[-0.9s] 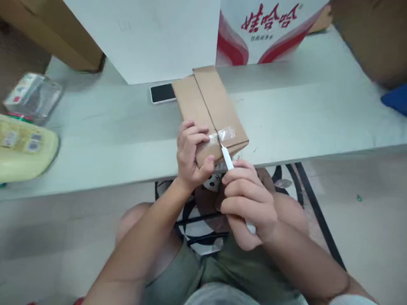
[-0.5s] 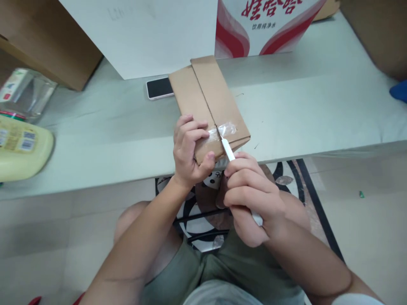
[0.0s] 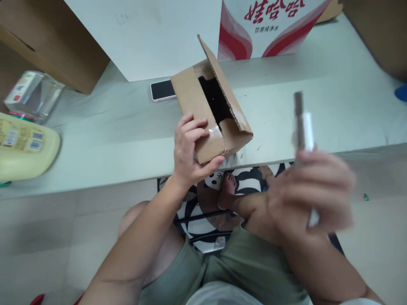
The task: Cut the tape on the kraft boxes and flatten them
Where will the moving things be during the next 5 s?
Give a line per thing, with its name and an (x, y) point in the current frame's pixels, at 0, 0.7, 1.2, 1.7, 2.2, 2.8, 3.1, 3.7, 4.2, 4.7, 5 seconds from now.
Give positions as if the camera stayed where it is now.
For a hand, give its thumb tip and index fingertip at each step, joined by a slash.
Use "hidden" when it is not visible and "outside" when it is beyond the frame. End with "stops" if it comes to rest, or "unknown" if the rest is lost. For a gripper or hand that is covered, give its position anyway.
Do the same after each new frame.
small kraft cardboard box: (211, 108) (188, 97) (206, 111) (209, 113) (185, 139) (192, 107) (200, 120) outside (327, 22) stops
small kraft cardboard box: (60, 47) (60, 47) (60, 47) (60, 47) (60, 47) (60, 47) (60, 47) (60, 47) (60, 47) (60, 47) outside
white utility knife: (308, 144) (256, 133) (261, 144) stops
left hand: (226, 166)/(207, 135) (139, 125)/(115, 118) (162, 132)/(162, 118) (151, 126)/(159, 126) (135, 121)/(138, 129) (98, 116)/(123, 119) (123, 113)/(130, 113) (105, 114)/(115, 123) (108, 113)/(114, 121) (59, 125)/(59, 140) (33, 126)/(36, 145)
right hand: (281, 185)/(272, 194) (230, 144)/(231, 138) (221, 149)/(222, 137) (265, 119)/(253, 126) (258, 127)/(251, 134) (243, 129)/(244, 132) (224, 141)/(231, 140) outside (293, 117)/(295, 113) (210, 98)/(210, 90) (47, 72)/(11, 49)

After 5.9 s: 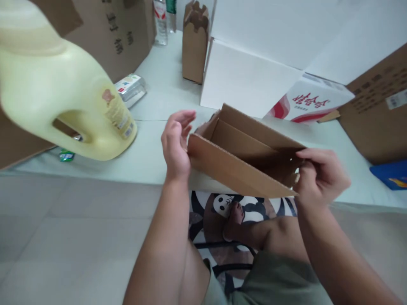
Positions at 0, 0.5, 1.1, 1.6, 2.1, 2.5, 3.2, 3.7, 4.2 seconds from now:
small kraft cardboard box: (245, 154) (252, 154) (257, 152) (258, 157) (237, 132) (245, 129) (261, 129) (276, 144) (268, 143)
left hand: (175, 120)/(188, 119) (240, 124)/(243, 138) (259, 140)/(255, 124) (255, 144)/(260, 135) (218, 130)/(220, 122) (244, 139)/(243, 128) (248, 140)/(242, 142) (283, 169)/(290, 156) (275, 170)/(287, 160)
right hand: (303, 159)/(292, 157) (304, 185)/(291, 163) (308, 173)/(327, 158) (309, 172)/(303, 162) (291, 170)/(282, 155) (272, 174)/(272, 158) (288, 183)/(298, 156) (293, 186)/(297, 168) (284, 180)/(282, 175)

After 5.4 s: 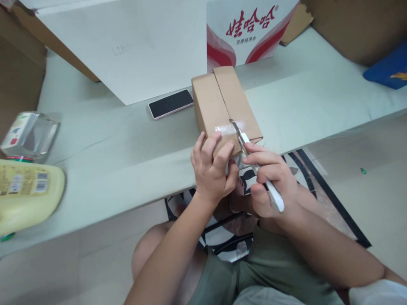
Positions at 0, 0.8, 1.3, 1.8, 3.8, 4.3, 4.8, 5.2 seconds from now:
small kraft cardboard box: (225, 112) (223, 110) (229, 113) (211, 110) (198, 157) (181, 128) (273, 91) outside
white utility knife: (256, 165) (264, 166) (271, 174) (304, 138) hidden (252, 139) stops
left hand: (233, 162)/(234, 146) (231, 162)/(227, 142) (229, 161)/(226, 144) (194, 150)/(185, 136) unknown
right hand: (250, 189)/(252, 188) (260, 177)/(262, 184) (268, 185)/(268, 191) (290, 149)/(285, 152) (266, 137)/(256, 141) (252, 135)/(242, 137) (299, 125)/(296, 138) (373, 64)/(381, 53)

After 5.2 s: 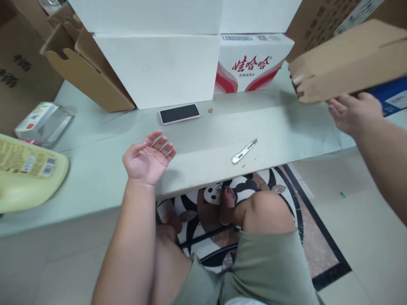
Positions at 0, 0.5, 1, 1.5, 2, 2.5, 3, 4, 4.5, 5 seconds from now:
small kraft cardboard box: (350, 64) (286, 73) stops
small kraft cardboard box: (86, 75) (86, 75) (86, 75) (93, 82) (159, 163) (187, 149) (206, 143) (211, 147) (190, 116) (218, 131)
left hand: (146, 141)/(156, 133) (124, 146)/(136, 138) (91, 150)/(103, 141) (76, 159)/(83, 144) (80, 156)/(70, 140) (138, 142)/(133, 137) (172, 140)/(156, 123) (167, 139)/(173, 131) (154, 138)/(163, 140) (193, 148)/(194, 158)
right hand: (335, 107)/(338, 101) (265, 135)/(270, 132) (141, 125)/(136, 119) (93, 83)/(76, 65) (204, 147)/(193, 151) (224, 163)/(211, 153) (238, 155)/(234, 146) (254, 147)/(247, 132) (224, 167)/(216, 139) (225, 165)/(227, 139)

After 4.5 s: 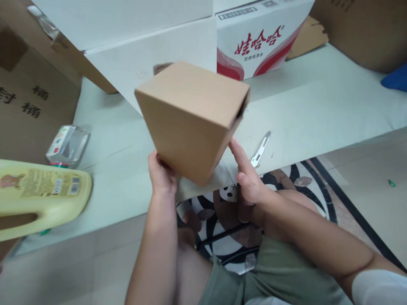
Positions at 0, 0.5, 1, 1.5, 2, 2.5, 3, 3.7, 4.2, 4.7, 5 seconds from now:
small kraft cardboard box: (192, 119) (226, 131) (222, 130) (220, 132) (221, 131) (225, 126) (226, 126) stops
white utility knife: (260, 150) (260, 150) (260, 150) (261, 148) (279, 148) (274, 177) (274, 185) (270, 182) (272, 184) (276, 188) (271, 190)
left hand: (158, 148)/(168, 147) (200, 153)/(202, 163) (216, 171)/(221, 158) (213, 171)/(217, 157) (220, 173)/(223, 157) (231, 174)/(234, 157) (233, 175)/(235, 157) (237, 174)/(237, 155) stops
right hand: (235, 177)/(223, 143) (236, 172)/(235, 143) (233, 169)/(228, 142) (245, 161)/(248, 157) (272, 171)/(272, 155) (269, 185)/(266, 185) (259, 191)/(264, 195) (254, 182)/(259, 189) (258, 190)/(261, 194) (264, 193)/(264, 190) (258, 195)/(251, 195)

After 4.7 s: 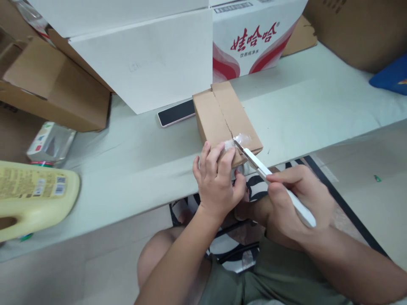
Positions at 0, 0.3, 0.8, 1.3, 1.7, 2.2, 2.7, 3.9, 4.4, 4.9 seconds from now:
small kraft cardboard box: (226, 121) (226, 120) (229, 122) (218, 123) (196, 122) (190, 126) (196, 130) (191, 162) (185, 140) (195, 142)
white utility knife: (275, 182) (272, 184) (277, 199) (280, 146) (258, 142) (265, 144) stops
left hand: (235, 171)/(234, 150) (236, 170)/(234, 150) (236, 169)/(234, 149) (224, 163)/(219, 149) (156, 152)/(151, 146) (160, 153)/(157, 144) (167, 150)/(161, 142) unknown
right hand: (263, 187)/(263, 185) (257, 189)/(250, 190) (252, 200)/(258, 206) (257, 156)/(265, 149) (241, 142)/(234, 149) (225, 153)/(236, 142) (225, 152)/(235, 134) (259, 137)/(256, 129) (250, 136)/(246, 145) (248, 148)/(245, 150)

